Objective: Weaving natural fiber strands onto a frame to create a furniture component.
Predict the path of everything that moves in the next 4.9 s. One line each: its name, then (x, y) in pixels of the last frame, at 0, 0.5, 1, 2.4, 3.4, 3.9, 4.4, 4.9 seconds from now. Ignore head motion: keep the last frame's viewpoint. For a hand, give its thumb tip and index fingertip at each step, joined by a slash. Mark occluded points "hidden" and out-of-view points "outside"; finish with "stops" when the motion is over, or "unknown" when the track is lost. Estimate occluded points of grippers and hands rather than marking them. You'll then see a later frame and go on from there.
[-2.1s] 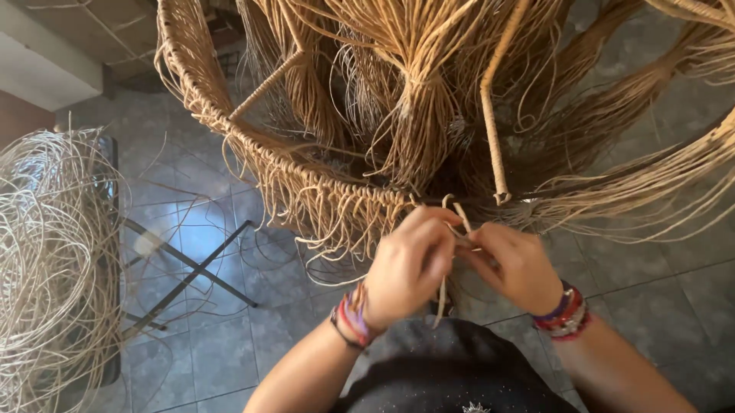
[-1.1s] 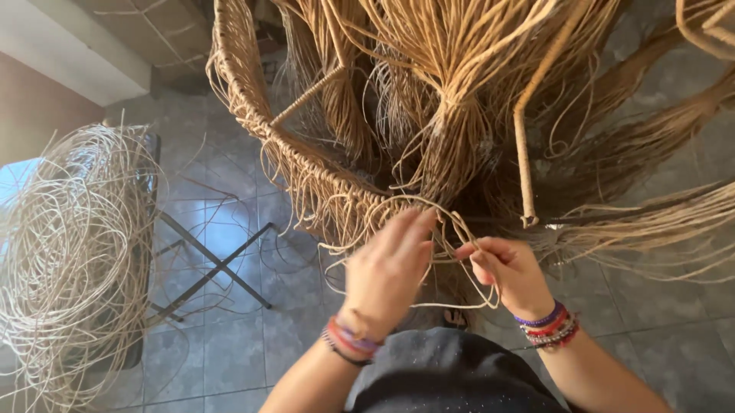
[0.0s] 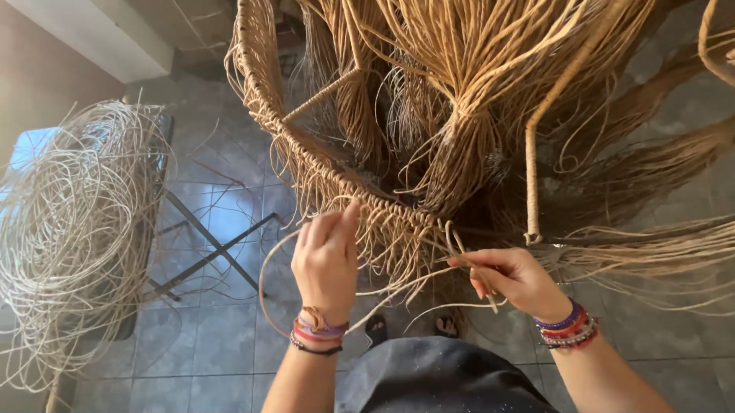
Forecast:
tan fiber strand: (442, 271) (454, 258) (446, 250) (459, 253) (446, 253) (439, 242) (427, 254) hidden
left hand: (350, 222)/(356, 205) (430, 236)/(435, 224) (417, 250)/(424, 249) (401, 155)/(430, 181) (402, 263)/(417, 298) (420, 277)/(426, 296) (357, 309)/(402, 287) (158, 309)/(177, 302)
right hand: (474, 271)/(455, 259) (474, 270)/(458, 259) (473, 271)/(458, 259) (476, 280)/(462, 280) (461, 288)/(459, 263) (457, 238)/(464, 226) (450, 264)/(448, 226) (210, 335)/(184, 319)

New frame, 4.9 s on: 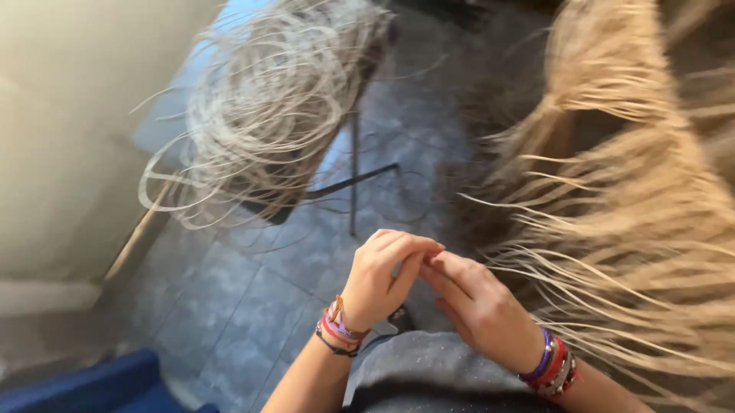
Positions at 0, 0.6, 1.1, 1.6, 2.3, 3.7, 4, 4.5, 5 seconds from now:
tan fiber strand: hidden hidden (328, 58) (246, 64) (282, 64) (282, 50) (284, 46) (302, 49) (302, 48)
left hand: (417, 250)/(436, 253) (307, 142)/(315, 130) (310, 113)/(338, 115) (289, 57)/(304, 62) (261, 61)/(276, 56) (297, 50)/(308, 48) (298, 43)/(311, 47) (265, 35)/(282, 36) (248, 31)/(258, 17)
right hand: (438, 299)/(421, 268) (331, 150)/(314, 123) (334, 90)/(324, 88) (321, 60)/(313, 68) (301, 55)/(315, 74) (331, 62)/(331, 75) (331, 61)/(335, 81) (332, 58)/(338, 76) (343, 57)/(348, 74)

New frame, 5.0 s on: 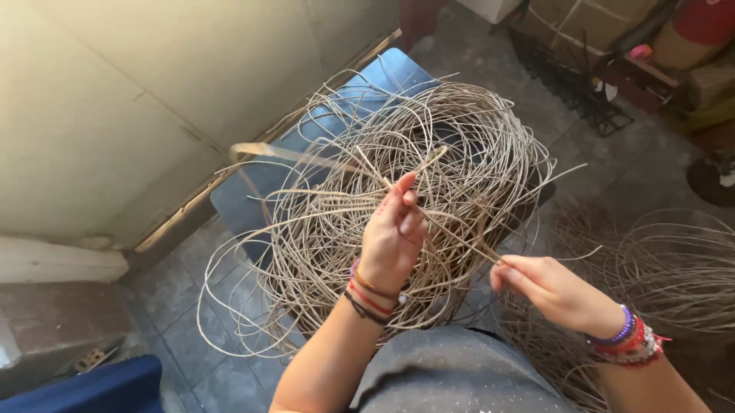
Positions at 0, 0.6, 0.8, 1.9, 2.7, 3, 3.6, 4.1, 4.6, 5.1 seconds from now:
tan fiber strand: (454, 235) (486, 239) (481, 248) outside outside outside outside outside outside outside
left hand: (395, 187)/(413, 175) (462, 210)/(487, 197) (393, 174)/(415, 157) (570, 340)/(590, 356) outside outside outside outside outside outside
right hand: (504, 270)/(498, 284) (492, 254)/(482, 276) (518, 277)/(512, 302) outside outside outside outside outside outside outside

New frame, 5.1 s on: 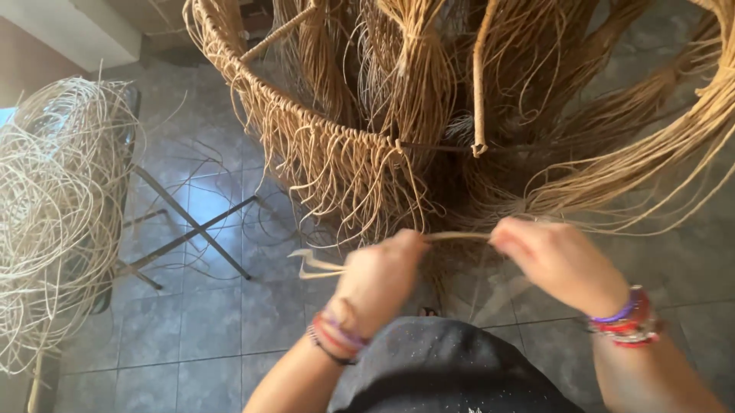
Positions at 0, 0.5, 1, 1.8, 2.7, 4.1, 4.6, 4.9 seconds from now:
tan fiber strand: (457, 235) (444, 232) (433, 228) (437, 238) (421, 231) (446, 135) (446, 180) (444, 178)
left hand: (425, 250)/(415, 252) (394, 251)/(383, 254) (359, 253)/(368, 242) (449, 267)/(441, 220) (384, 229)/(386, 238) (449, 219)/(426, 167) (442, 215)/(447, 222) (448, 214)/(449, 213)
right hand: (501, 246)/(491, 239) (495, 240)/(486, 234) (497, 227)/(491, 234) (448, 252)/(442, 262) (462, 227)/(443, 233) (466, 146)/(460, 134) (450, 214)/(452, 178) (454, 228)/(450, 214)

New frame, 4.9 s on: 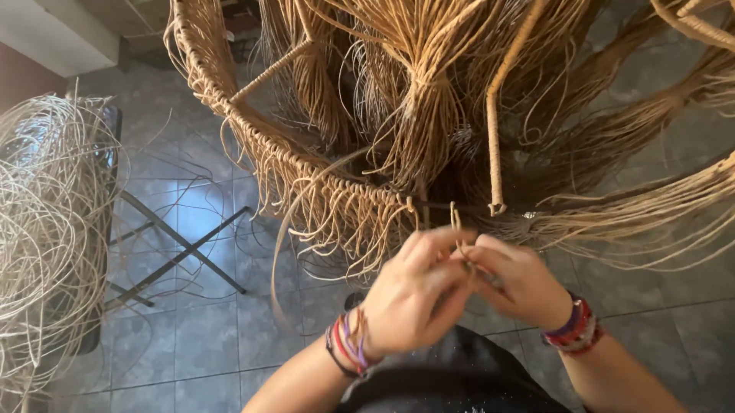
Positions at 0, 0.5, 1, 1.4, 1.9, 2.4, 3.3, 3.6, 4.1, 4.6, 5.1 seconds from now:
tan fiber strand: (456, 229) (455, 230) (453, 218) (434, 226) (428, 251) (427, 235) (429, 229) (431, 241) (432, 246) (432, 234) (421, 228)
left hand: (467, 283)/(466, 277) (399, 197)/(413, 195) (368, 231)/(358, 247) (390, 200)/(401, 189) (312, 199)/(314, 187) (380, 210)/(386, 204) (422, 233)/(424, 224) (340, 230)/(324, 211) (403, 193)/(426, 225) (373, 128)/(382, 168) (388, 259)/(409, 289)
right hand: (466, 276)/(460, 260) (482, 236)/(466, 230) (461, 233)/(451, 236) (450, 245)/(443, 237) (443, 253)/(439, 243) (450, 249)/(444, 238) (449, 248)/(434, 232) (451, 249)/(440, 232) (443, 247)/(444, 244) (451, 259)/(441, 248) (436, 277)/(431, 284)

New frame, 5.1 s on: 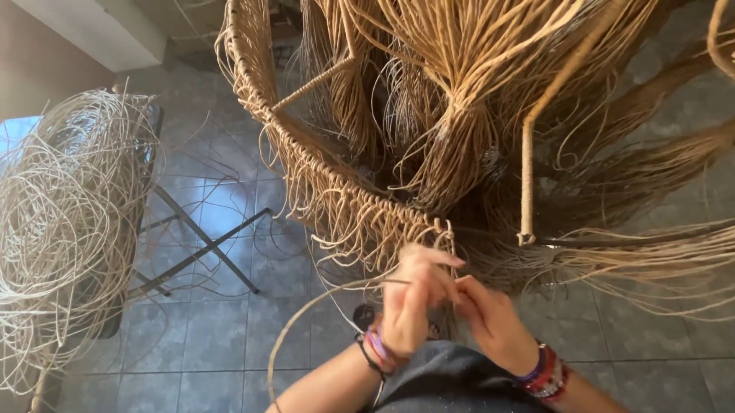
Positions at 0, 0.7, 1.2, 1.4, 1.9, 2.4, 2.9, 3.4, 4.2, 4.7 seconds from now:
tan fiber strand: (448, 247) (435, 249) (438, 248) (401, 279) hidden hidden hidden hidden hidden hidden
tan fiber strand: hidden hidden hidden hidden hidden hidden (87, 192) (50, 188) (28, 176) (29, 168)
left hand: (416, 276)/(434, 308) (406, 275)/(414, 304) (394, 273)/(427, 260) (364, 263)/(383, 253) (114, 289)/(126, 280) (63, 277)/(58, 260) (91, 229)/(127, 221) outside outside/(0, 172) outside
right hand: (459, 298)/(453, 304) (454, 242)/(459, 232) (452, 228)/(470, 216) (428, 271)/(422, 240) (166, 331)/(143, 312) (93, 266)/(70, 250) (101, 200)/(94, 200) (99, 168)/(98, 173) (61, 185)/(61, 189) (92, 161)/(105, 168)

